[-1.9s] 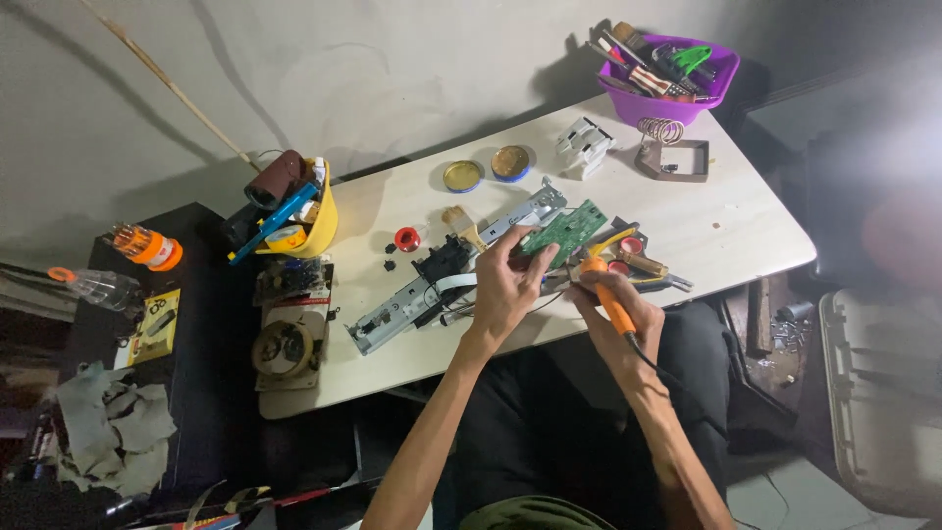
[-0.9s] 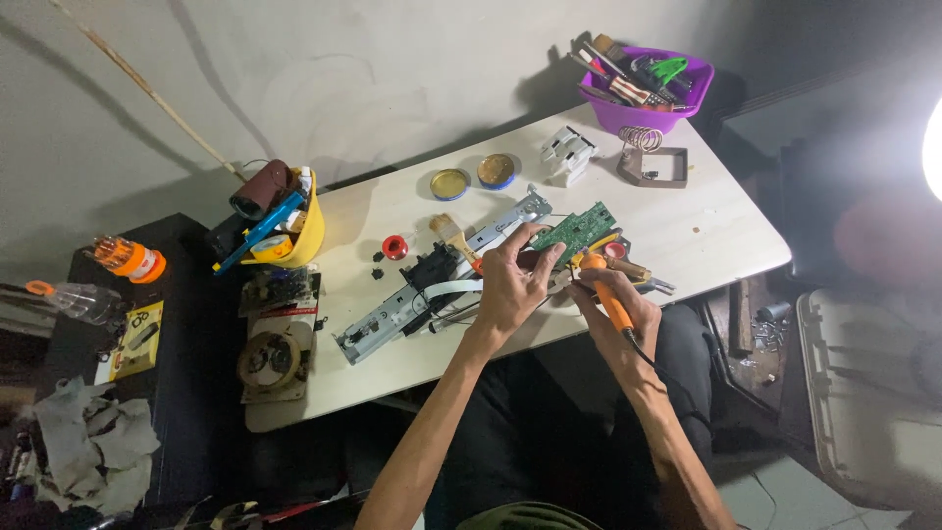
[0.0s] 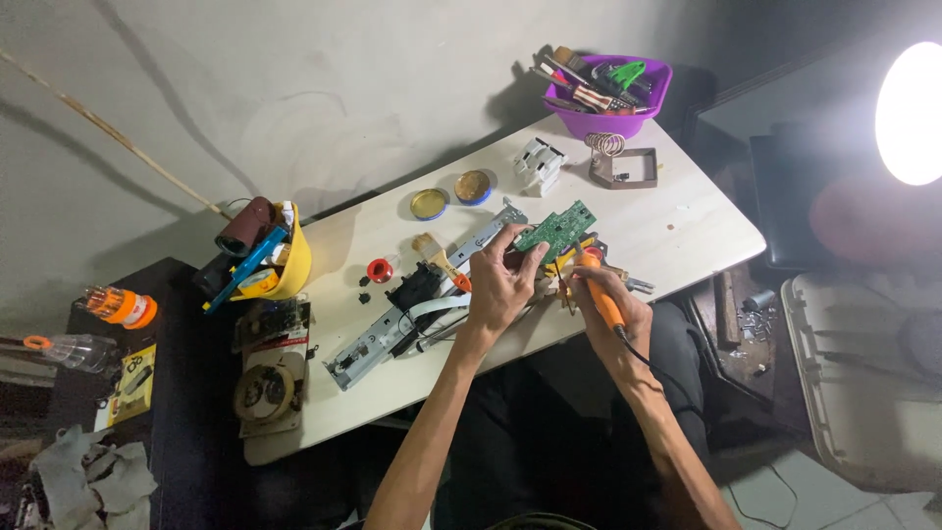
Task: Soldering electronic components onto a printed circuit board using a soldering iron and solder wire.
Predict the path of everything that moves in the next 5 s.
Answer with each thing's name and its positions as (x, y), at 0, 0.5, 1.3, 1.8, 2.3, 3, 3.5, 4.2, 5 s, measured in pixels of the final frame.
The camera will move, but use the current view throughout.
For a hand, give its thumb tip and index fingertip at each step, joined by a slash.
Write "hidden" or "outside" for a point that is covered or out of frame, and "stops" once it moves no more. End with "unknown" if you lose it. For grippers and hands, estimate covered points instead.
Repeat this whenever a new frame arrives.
orange soldering iron: (599, 290) (635, 334) (609, 347) (607, 346) (605, 346) (596, 350) (589, 353) (588, 353) (606, 347)
right hand: (574, 284)/(576, 269) (630, 342)/(649, 307) (605, 348)/(614, 327) (603, 348)/(613, 329) (600, 349)/(607, 329) (585, 355)/(595, 336) (579, 354)/(584, 340) (578, 357)/(585, 342) (601, 349)/(608, 328)

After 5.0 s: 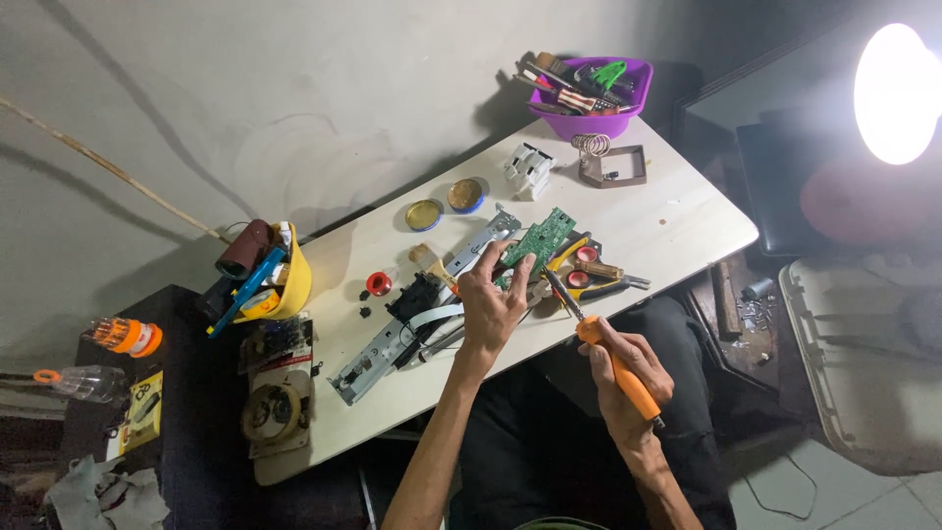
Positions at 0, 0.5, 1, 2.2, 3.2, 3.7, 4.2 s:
orange soldering iron: (602, 343) (602, 343) (599, 343) (609, 335) (618, 326) (638, 285) (635, 285)
right hand: (598, 346)/(603, 324) (599, 346)/(603, 323) (593, 346)/(599, 325) (615, 342)/(613, 315) (626, 327)/(618, 304) (656, 276)/(639, 282) (654, 278)/(635, 278)

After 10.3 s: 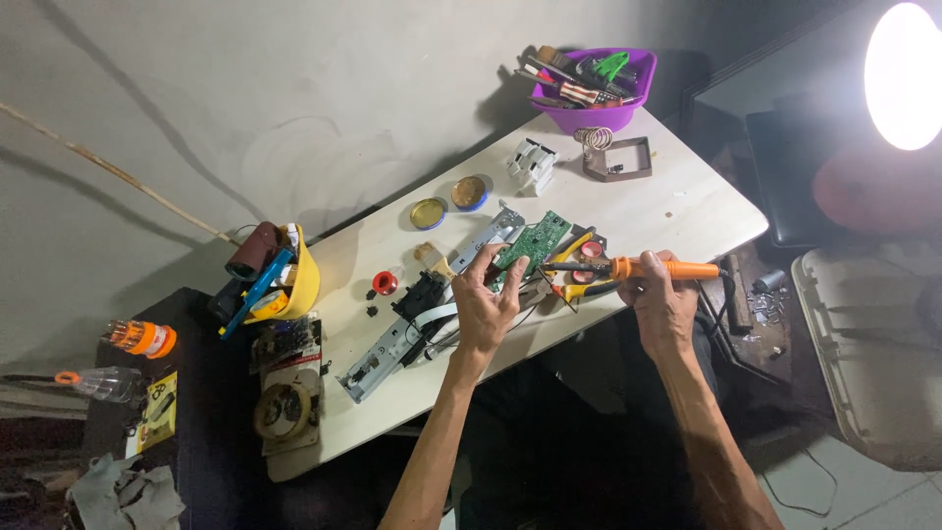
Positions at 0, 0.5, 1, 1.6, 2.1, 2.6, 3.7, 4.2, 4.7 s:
right hand: (645, 253)/(640, 270) (644, 252)/(638, 270) (644, 256)/(638, 268) (644, 256)/(637, 268) (644, 257)/(636, 268) (642, 262)/(634, 265) (641, 272)/(635, 273) stops

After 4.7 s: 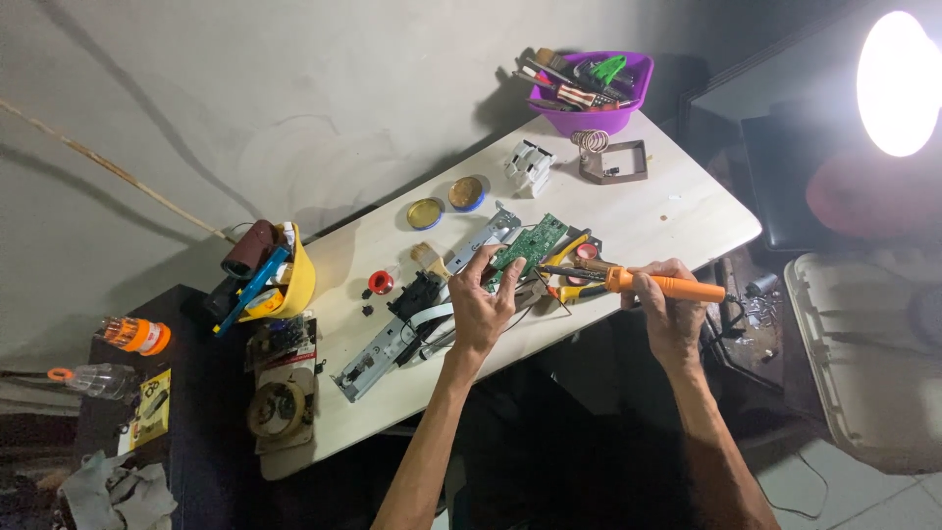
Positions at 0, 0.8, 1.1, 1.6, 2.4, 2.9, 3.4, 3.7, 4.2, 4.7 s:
orange soldering iron: (630, 280) (628, 284) (628, 284) (629, 284) (628, 286) (628, 291) (628, 295) (629, 298) (627, 323) (623, 324)
right hand: (638, 276)/(632, 274) (631, 279)/(629, 275) (631, 278)/(628, 276) (631, 279)/(629, 276) (630, 283)/(628, 277) (625, 288)/(625, 281) (625, 292)/(624, 287) (623, 293)/(625, 288) (624, 318)/(635, 312) (617, 319)/(627, 316)

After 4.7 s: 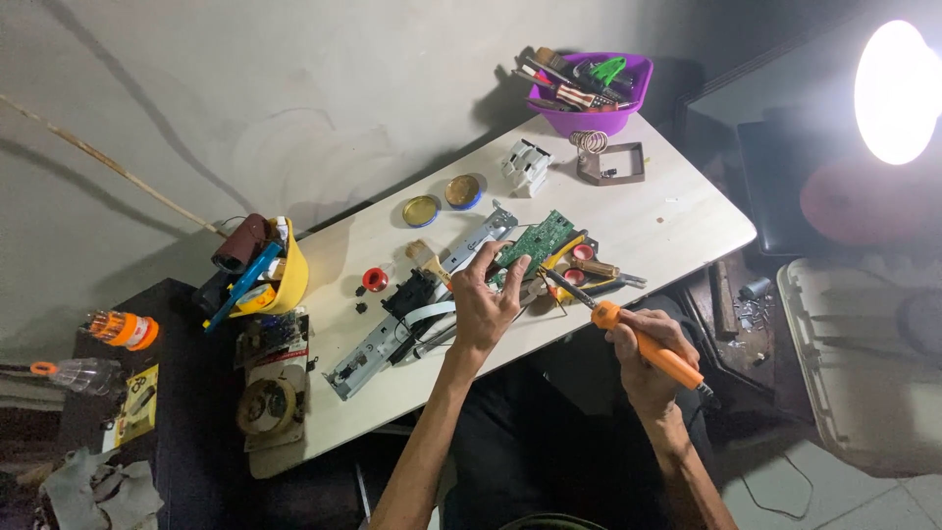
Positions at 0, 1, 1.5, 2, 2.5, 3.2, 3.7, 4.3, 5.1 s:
orange soldering iron: (621, 325) (624, 324) (575, 197) (515, 181) (507, 174) (592, 205) (651, 304) (621, 310) (618, 311)
right hand: (615, 320)/(625, 317) (620, 319)/(626, 314) (570, 201)/(573, 186) (507, 185)/(512, 170) (495, 177)/(501, 165) (598, 201)/(593, 195) (660, 307)/(651, 297) (623, 319)/(621, 299) (622, 319)/(619, 297)

